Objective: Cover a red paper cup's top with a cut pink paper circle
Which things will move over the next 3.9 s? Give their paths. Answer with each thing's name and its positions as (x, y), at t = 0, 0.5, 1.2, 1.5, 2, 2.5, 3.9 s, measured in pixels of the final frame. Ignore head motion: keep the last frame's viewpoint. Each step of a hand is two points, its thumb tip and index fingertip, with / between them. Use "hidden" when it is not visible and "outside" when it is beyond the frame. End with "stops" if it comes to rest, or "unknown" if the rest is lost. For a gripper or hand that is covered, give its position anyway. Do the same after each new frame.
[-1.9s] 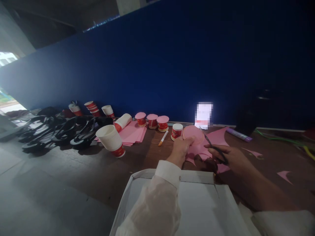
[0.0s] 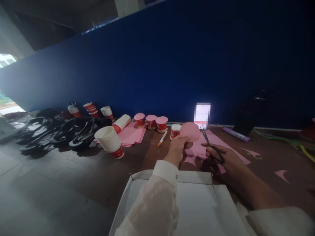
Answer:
pink paper circle: (190, 132) (194, 135) (196, 136) (195, 136) stops
left hand: (193, 136)/(188, 139) (198, 138)/(192, 139) (199, 139)/(192, 142) (199, 138)/(192, 141) (197, 137)/(191, 140) stops

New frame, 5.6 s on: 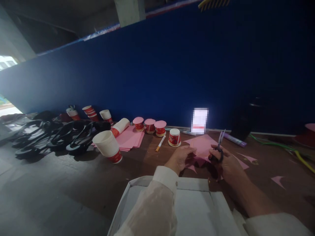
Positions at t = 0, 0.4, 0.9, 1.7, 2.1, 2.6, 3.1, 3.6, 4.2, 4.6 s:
black-handled scissors: (219, 146) (214, 147) (204, 150) (201, 152) (201, 153) (200, 152) (200, 152) (201, 152) (213, 147) (212, 147)
pink paper circle: (200, 149) (197, 150) (189, 146) (186, 146) (186, 146) (186, 146) (186, 146) (187, 145) (197, 154) (197, 149)
left hand: (199, 148)/(194, 149) (200, 146)/(197, 147) (192, 142)/(189, 141) (191, 142)/(190, 139) (191, 142)/(189, 139) (190, 142)/(187, 140) (190, 141)/(188, 139) (190, 142)/(187, 139) (203, 153)/(201, 149) (204, 147)/(200, 149)
right hand: (208, 148)/(211, 145) (204, 150)/(207, 146) (201, 153)/(197, 151) (197, 156)/(193, 151) (196, 156)/(194, 152) (196, 156)/(194, 153) (196, 156)/(194, 151) (196, 155)/(195, 152) (203, 152)/(203, 144) (202, 149)/(204, 147)

